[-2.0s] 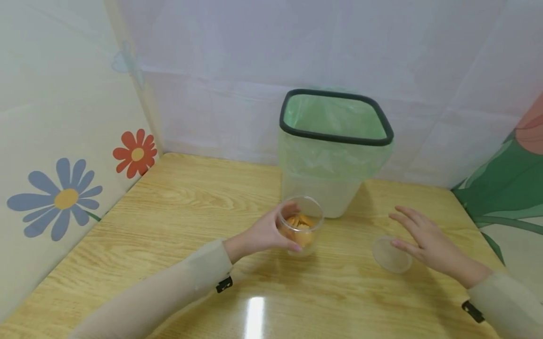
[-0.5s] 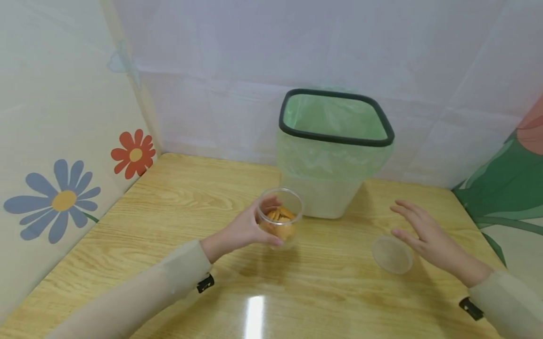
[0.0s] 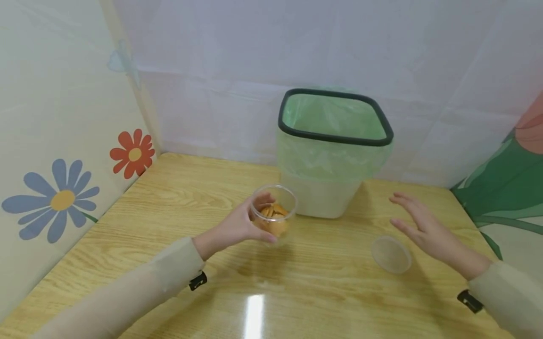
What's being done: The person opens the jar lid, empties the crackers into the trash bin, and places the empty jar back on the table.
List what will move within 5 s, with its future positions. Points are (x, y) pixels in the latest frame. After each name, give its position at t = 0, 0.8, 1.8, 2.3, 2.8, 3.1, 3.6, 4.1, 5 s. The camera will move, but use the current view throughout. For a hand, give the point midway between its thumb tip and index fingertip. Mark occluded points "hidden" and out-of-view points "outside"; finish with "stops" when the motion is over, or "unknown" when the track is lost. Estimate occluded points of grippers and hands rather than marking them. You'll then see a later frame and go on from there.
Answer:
clear plastic jar: (273, 211) (264, 205) (254, 198) (251, 191) (248, 186) (245, 184) (240, 180) (240, 172) (242, 159)
bunch of orange crackers: (272, 218) (264, 213) (253, 206) (251, 199) (248, 195) (245, 191) (241, 187) (242, 180) (245, 169)
left hand: (265, 215) (256, 209) (244, 202) (241, 194) (238, 190) (235, 186) (231, 181) (231, 174) (232, 158)
right hand: (380, 208) (383, 197) (385, 183) (387, 169) (387, 165) (384, 161) (383, 156) (383, 144) (378, 121)

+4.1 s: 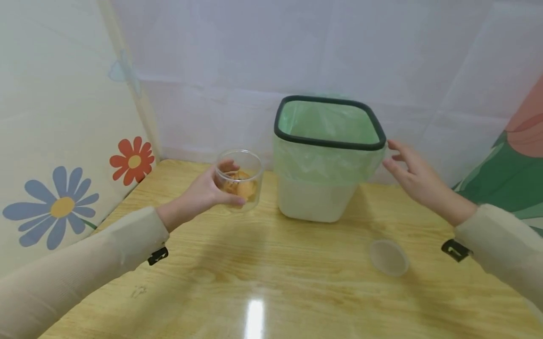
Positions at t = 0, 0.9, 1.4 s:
clear plastic jar: (238, 177) (240, 164) (243, 152)
bunch of orange crackers: (240, 185) (243, 173) (245, 162)
left hand: (229, 179) (230, 164) (234, 152)
right hand: (377, 148) (372, 126) (367, 118)

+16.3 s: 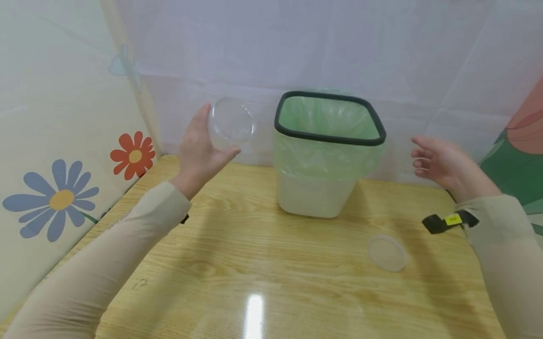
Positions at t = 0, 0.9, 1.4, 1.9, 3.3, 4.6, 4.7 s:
clear plastic jar: (232, 123) (228, 136) (227, 142) (226, 146) (227, 176) (233, 194) (234, 196)
left hand: (216, 127) (214, 140) (214, 146) (213, 151) (217, 180) (224, 197) (224, 198)
right hand: (402, 137) (404, 143) (404, 147) (405, 150) (399, 164) (396, 174) (396, 176)

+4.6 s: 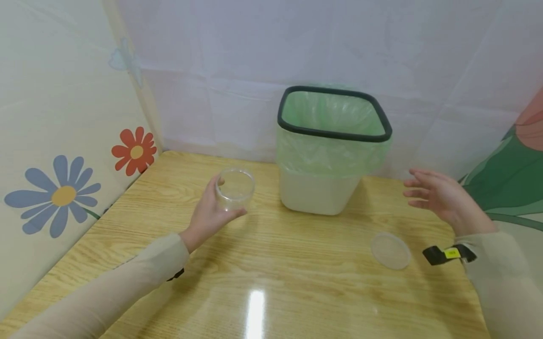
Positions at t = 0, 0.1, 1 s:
clear plastic jar: (234, 191) (236, 193) (242, 202)
left hand: (225, 194) (226, 195) (232, 205)

